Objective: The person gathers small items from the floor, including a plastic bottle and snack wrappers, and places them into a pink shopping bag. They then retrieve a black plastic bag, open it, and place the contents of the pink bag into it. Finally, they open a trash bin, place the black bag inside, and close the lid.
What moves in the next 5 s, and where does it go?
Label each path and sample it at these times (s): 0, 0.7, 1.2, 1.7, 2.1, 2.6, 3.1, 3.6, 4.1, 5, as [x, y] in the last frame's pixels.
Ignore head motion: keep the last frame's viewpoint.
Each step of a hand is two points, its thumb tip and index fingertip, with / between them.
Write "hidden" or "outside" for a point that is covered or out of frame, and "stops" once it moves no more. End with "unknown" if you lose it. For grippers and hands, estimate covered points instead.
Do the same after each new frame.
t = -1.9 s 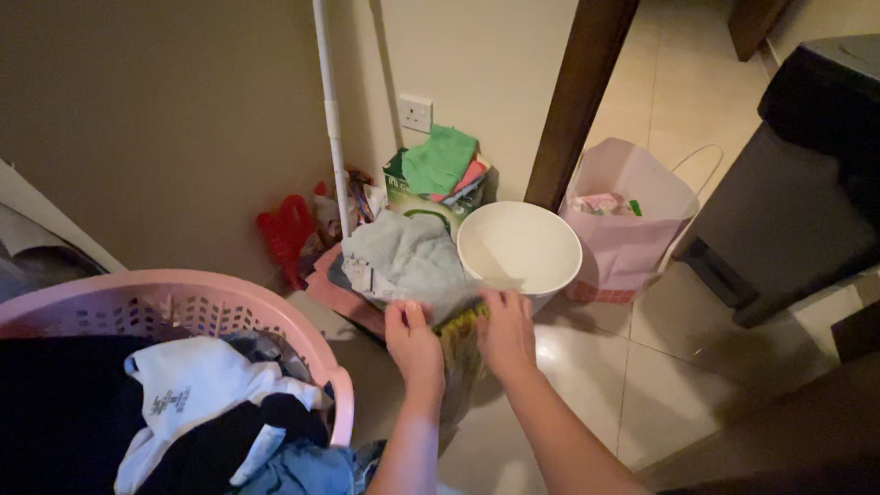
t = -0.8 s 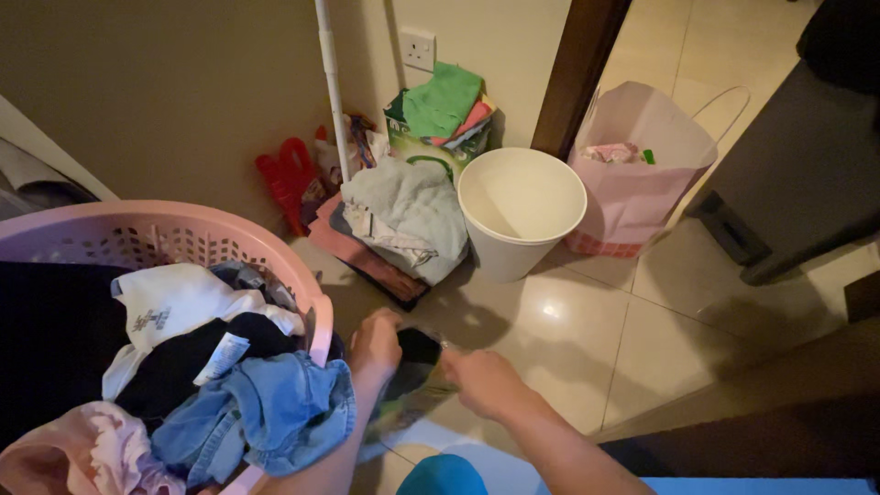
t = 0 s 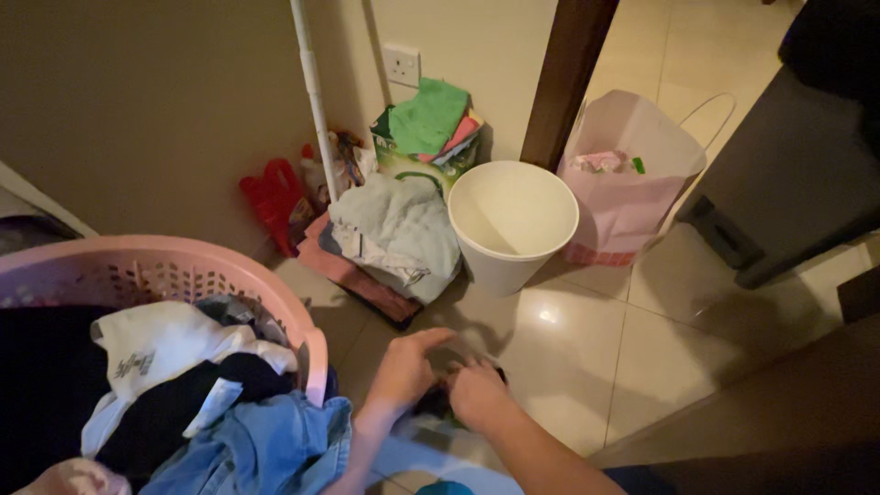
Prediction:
clear plastic package with yellow label: [440, 406] [457, 288] [463, 292] [468, 311] [468, 321] [453, 327] [444, 278] [415, 285] [389, 284] [360, 354]
folded black garbage bag: [437, 401] [469, 232] [503, 234] [487, 277] [482, 292] [473, 292] [518, 275] [536, 262] [590, 252] [540, 282]
left hand: [432, 359]/[450, 330] [366, 278]/[344, 283] [356, 289]/[362, 294] [398, 268]/[390, 261] [423, 233]/[426, 238] [382, 220]/[385, 221] [391, 294]/[374, 306] [364, 326]/[379, 331] [369, 317]/[376, 326] [533, 322]/[531, 285]
right hand: [453, 389]/[451, 385] [520, 264]/[506, 260] [527, 270]/[515, 262] [500, 294]/[509, 282] [494, 306]/[491, 291] [489, 303]/[494, 285] [531, 265]/[532, 261] [593, 247]/[592, 239] [664, 248]/[673, 243] [569, 251]/[574, 257]

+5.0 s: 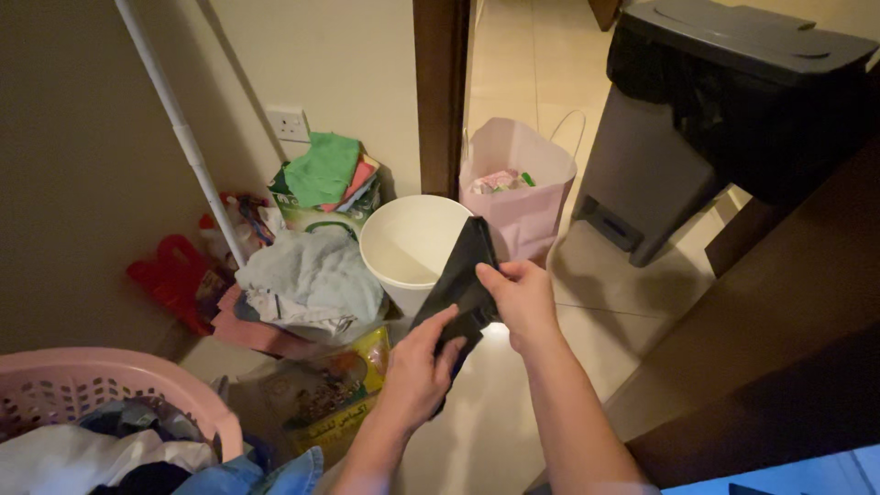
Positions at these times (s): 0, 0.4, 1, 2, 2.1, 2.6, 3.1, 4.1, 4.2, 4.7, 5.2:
folded black garbage bag: [461, 302] [434, 368] [380, 333] [220, 314] [229, 292] [222, 220] [283, 208] [327, 228] [334, 233] [322, 210] [364, 197]
black garbage bag: hidden hidden hidden hidden hidden hidden hidden hidden hidden [177, 106] [175, 212]
left hand: [460, 343]/[452, 308] [410, 314]/[405, 303] [297, 306]/[282, 297] [215, 242]/[228, 232] [208, 228]/[226, 223] [193, 163]/[211, 165] [154, 137]/[177, 141] [280, 184]/[297, 182] [280, 195]/[296, 187] [208, 257]/[205, 247] [184, 277]/[181, 275]
right hand: [481, 267]/[488, 272] [417, 307]/[442, 271] [428, 272]/[428, 266] [224, 229]/[229, 212] [229, 203]/[240, 182] [252, 123]/[241, 103] [363, 166]/[377, 140] [327, 176]/[326, 173] [335, 170]/[335, 168] [412, 108]/[403, 99] [438, 134]/[426, 125]

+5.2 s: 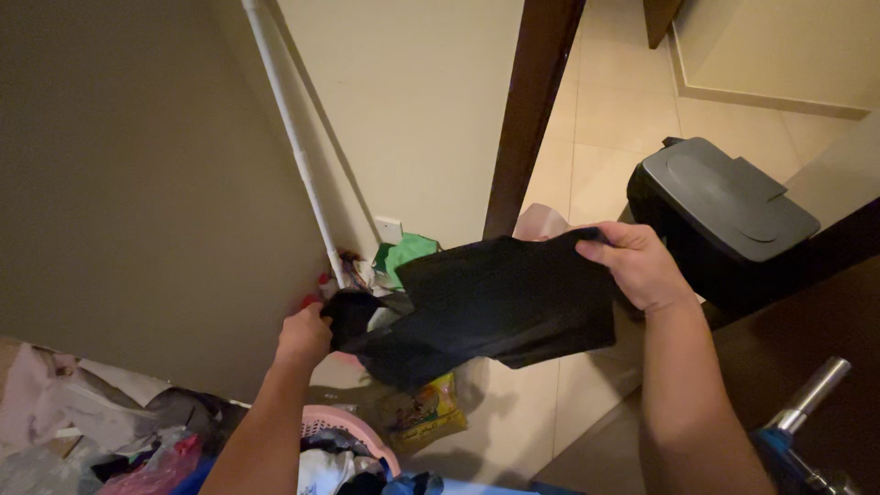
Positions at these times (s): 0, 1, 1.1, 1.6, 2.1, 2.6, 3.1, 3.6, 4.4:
folded black garbage bag: [506, 300] [512, 312] [508, 306] [518, 273] [565, 218] [505, 203] [409, 280] [441, 260] [405, 292]
black garbage bag: [378, 341] [389, 381] [390, 386] [379, 368] [405, 353] [501, 384] stops
left hand: [329, 317]/[323, 311] [392, 323]/[388, 308] [391, 319]/[385, 304] [323, 332]/[317, 319] [407, 383]/[399, 370] [496, 323]/[461, 282] [401, 305]/[398, 264] [434, 273]/[407, 255] [397, 306]/[386, 287]
right hand: [582, 252]/[570, 239] [579, 237]/[571, 229] [574, 240]/[567, 235] [617, 199]/[614, 192] [629, 153]/[630, 152] [553, 176]/[544, 158] [446, 314]/[459, 257] [450, 295]/[455, 279] [449, 315]/[443, 311]

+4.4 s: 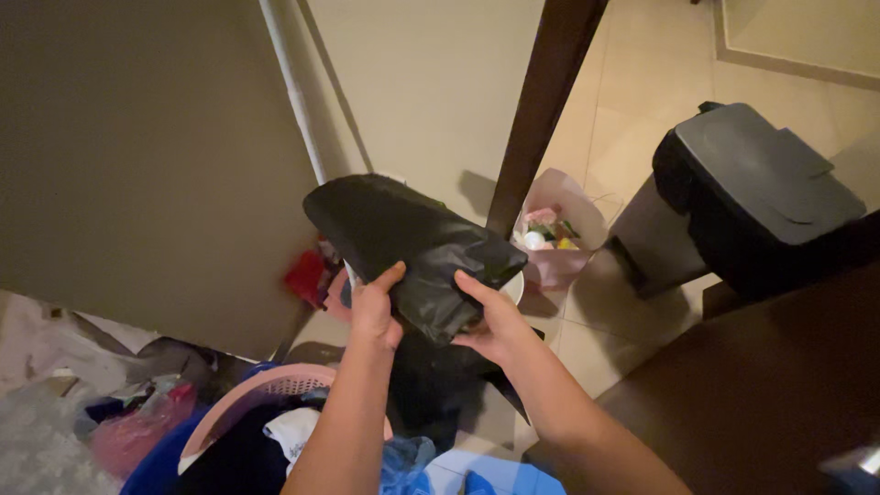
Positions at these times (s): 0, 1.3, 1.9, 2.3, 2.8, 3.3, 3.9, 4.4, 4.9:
clear plastic package with yellow label: hidden hidden [439, 339] [454, 332] [460, 347] [455, 340] [452, 335] [439, 312] [427, 287]
folded black garbage bag: [413, 250] [458, 277] [502, 315] [504, 308] [513, 306] [505, 305] [514, 300] [528, 265] [496, 261]
left hand: [403, 264]/[393, 244] [416, 336]/[391, 336] [456, 362]/[457, 353] [449, 331]/[440, 318] [451, 333]/[444, 333] [438, 345]/[438, 343] [443, 337]/[428, 331] [415, 318]/[414, 311] [410, 300]/[411, 285]
right hand: [458, 276]/[452, 272] [490, 289]/[488, 270] [527, 312]/[520, 282] [535, 317]/[528, 291] [539, 315]/[523, 283] [536, 314]/[522, 293] [546, 307]/[536, 289] [544, 288]/[554, 265] [500, 278]/[513, 258]

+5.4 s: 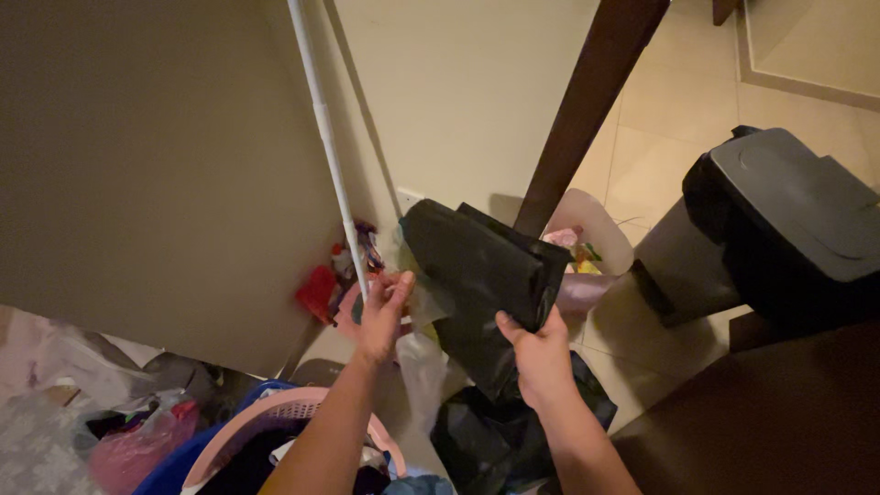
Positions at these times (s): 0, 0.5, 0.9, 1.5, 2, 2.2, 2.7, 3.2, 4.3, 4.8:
clear plastic package with yellow label: [419, 323] [394, 305] [394, 293] [387, 295] [425, 263] [440, 251] [477, 220] [458, 237] [436, 217] [460, 227]
folded black garbage bag: [484, 282] [471, 278] [492, 261] [475, 264] [375, 326] [397, 328] [441, 349] [447, 364] [485, 360] [496, 364]
left hand: [407, 279]/[404, 279] [380, 279]/[386, 291] [360, 277]/[369, 279] [360, 272]/[368, 268] [379, 256]/[394, 249] [379, 268]/[394, 261] [424, 287]/[435, 290] [393, 247]/[397, 251] [446, 238]/[464, 243] [476, 293]/[473, 275]
right hand: [499, 317]/[513, 289] [500, 311]/[513, 284] [524, 296]/[538, 270] [514, 311]/[528, 283] [399, 460]/[395, 387] [382, 383]/[386, 341] [484, 270]/[505, 258] [497, 280]/[490, 277] [494, 284]/[481, 278] [499, 264]/[483, 258]

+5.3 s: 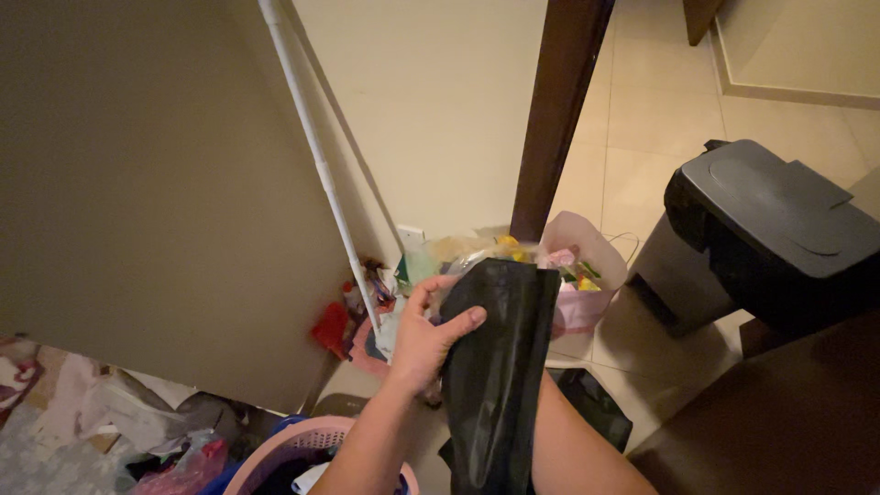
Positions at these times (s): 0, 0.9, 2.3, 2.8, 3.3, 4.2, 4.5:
clear plastic package with yellow label: [461, 253] [410, 252] [459, 226] [470, 219] [442, 218] [349, 270] [334, 290]
folded black garbage bag: [498, 364] [455, 359] [483, 337] [466, 316] [451, 302] [370, 279] [374, 291]
left hand: [481, 313]/[456, 280] [418, 285]/[420, 269] [445, 321]/[446, 314] [466, 317]/[463, 313] [431, 290]/[431, 287] [407, 290]/[403, 285] [377, 280]/[376, 276]
right hand: [481, 274]/[463, 267] [453, 310]/[445, 297] [509, 271]/[488, 281] [478, 265]/[478, 262] [457, 270]/[436, 284] [422, 297]/[428, 279] [394, 288]/[398, 286]

